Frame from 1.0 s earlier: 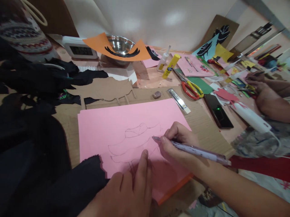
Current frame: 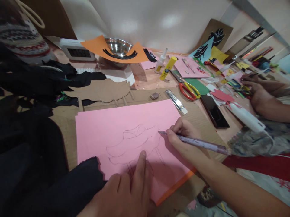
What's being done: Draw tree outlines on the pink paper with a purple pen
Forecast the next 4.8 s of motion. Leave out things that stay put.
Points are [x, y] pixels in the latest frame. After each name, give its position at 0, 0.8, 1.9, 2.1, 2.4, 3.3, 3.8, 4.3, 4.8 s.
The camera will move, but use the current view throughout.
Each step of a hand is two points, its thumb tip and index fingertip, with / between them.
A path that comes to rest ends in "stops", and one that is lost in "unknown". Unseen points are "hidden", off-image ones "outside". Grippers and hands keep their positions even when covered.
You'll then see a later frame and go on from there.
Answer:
purple pen: [193, 142] [195, 144] [194, 151] [195, 147] [194, 150] [161, 101] [164, 164] [170, 157] [176, 152]
left hand: [138, 182]/[147, 165] [135, 185]/[148, 163] [135, 183]/[146, 164] [136, 181]/[148, 162] [138, 185]/[147, 163] [147, 184]/[148, 163] [140, 184]/[142, 170] [142, 191]/[153, 166] [143, 183]/[145, 162]
right hand: [163, 131]/[175, 137] [163, 132]/[175, 138] [160, 135]/[173, 143] [161, 134]/[174, 141] [161, 136]/[170, 143] [152, 94]/[150, 93] [151, 151]/[145, 155] [157, 141]/[150, 146] [163, 133]/[153, 138]

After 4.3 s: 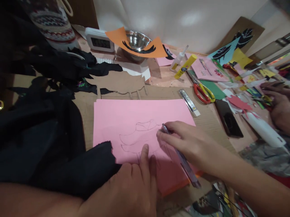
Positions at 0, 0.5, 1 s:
purple pen: [180, 156] [186, 151] [221, 147]
left hand: [147, 183]/[159, 161] [150, 175]/[153, 156] [148, 177]/[154, 156]
right hand: [168, 137]/[159, 142] [174, 131]/[163, 135] [197, 130]/[171, 133]

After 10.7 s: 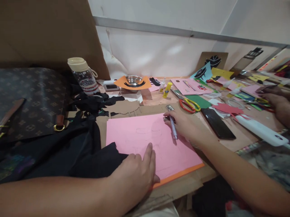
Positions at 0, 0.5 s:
purple pen: [173, 127] [174, 153]
right hand: [166, 119]/[164, 118] [161, 143]/[157, 145]

